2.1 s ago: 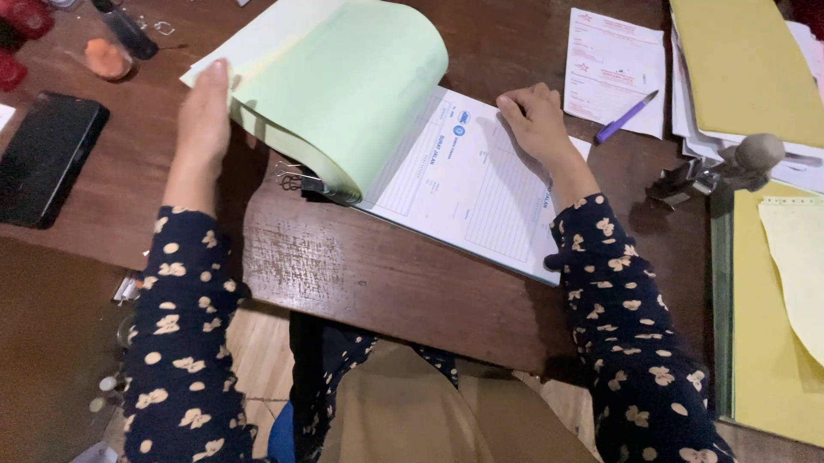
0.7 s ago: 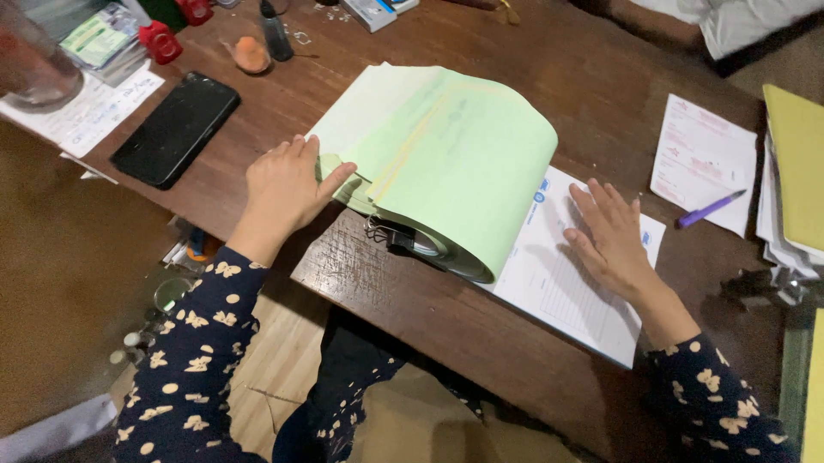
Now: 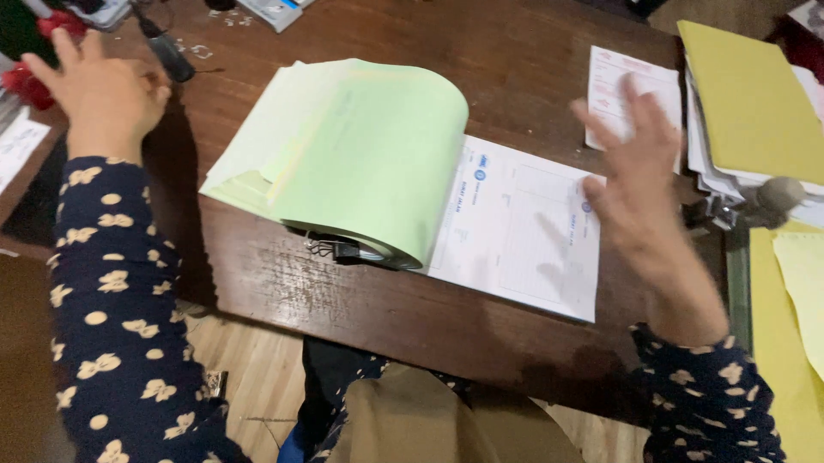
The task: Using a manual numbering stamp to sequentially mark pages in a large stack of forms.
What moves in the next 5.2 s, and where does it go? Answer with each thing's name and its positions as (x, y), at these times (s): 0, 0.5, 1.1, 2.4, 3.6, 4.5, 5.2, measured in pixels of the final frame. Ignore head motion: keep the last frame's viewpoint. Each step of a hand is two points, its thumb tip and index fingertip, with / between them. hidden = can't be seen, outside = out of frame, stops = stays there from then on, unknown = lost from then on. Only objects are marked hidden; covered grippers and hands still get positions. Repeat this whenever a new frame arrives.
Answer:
metal numbering stamp: (744, 208) (729, 205) (600, 184) (597, 193) (611, 190) (597, 196) (626, 187)
left hand: (166, 89)/(143, 75) (293, 98)/(293, 93) (609, 302)/(586, 257) (584, 282)/(567, 277) (592, 291)/(560, 266) (590, 288)/(557, 271) (588, 287)/(546, 286)
right hand: (591, 182)/(582, 111) (727, 172)/(762, 174) (606, 128)/(629, 145) (616, 124)/(623, 155) (642, 115)/(642, 150) (615, 129)/(619, 159) (662, 113)/(659, 147)

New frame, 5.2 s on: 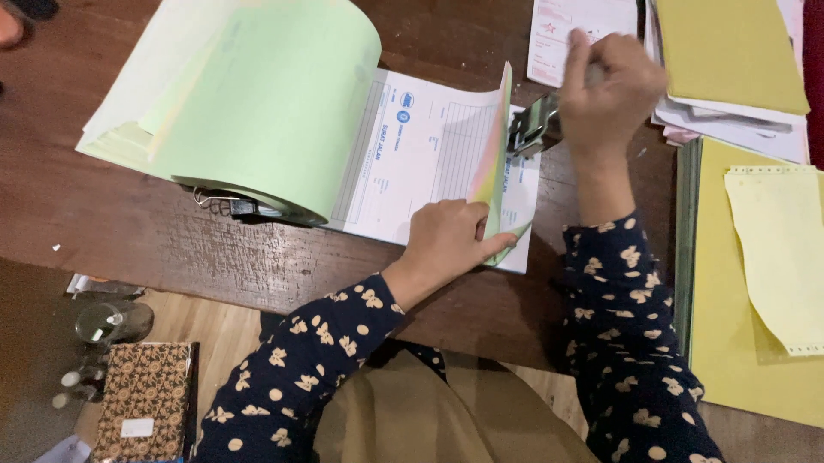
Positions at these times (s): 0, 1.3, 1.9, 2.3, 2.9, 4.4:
metal numbering stamp: (546, 121) (574, 104) (570, 109) (524, 138) (561, 116) (584, 101)
left hand: (515, 237)/(474, 239) (516, 238)/(479, 238) (517, 241)/(483, 236) (499, 231)/(482, 220) (515, 246)/(519, 234) (220, 217)/(210, 139)
right hand: (583, 27)/(585, 71) (625, 12)/(626, 67) (615, 11)/(615, 67) (540, 51)/(555, 91) (612, 17)/(612, 74) outside/(652, 54)

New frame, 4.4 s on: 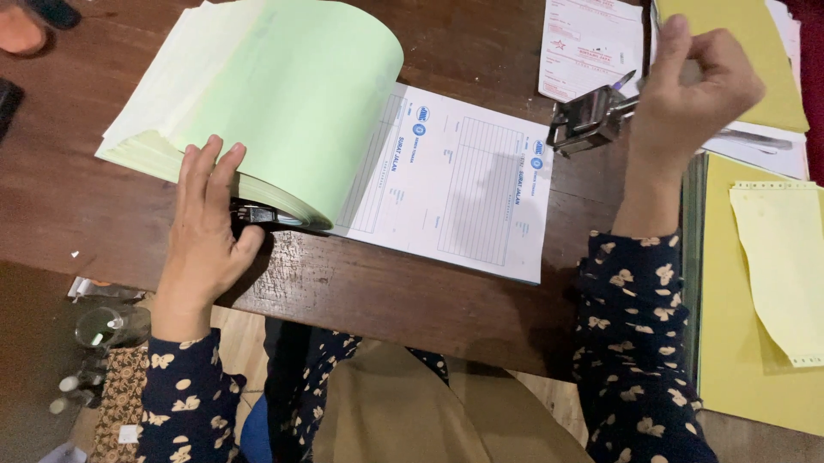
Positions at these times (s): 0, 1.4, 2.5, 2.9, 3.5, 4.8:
metal numbering stamp: (600, 117) (634, 120) (546, 152) (524, 156) (529, 155) (576, 134)
left hand: (243, 226)/(238, 150) outside/(55, 22) (523, 265)/(492, 230) (515, 255)/(504, 243) (513, 253)/(524, 205) (517, 252)/(491, 249)
right hand: (678, 14)/(668, 73) (752, 13)/(735, 84) (566, 59)/(577, 100) (544, 79)/(555, 109) (554, 72)/(558, 106) (644, 35)/(634, 87)

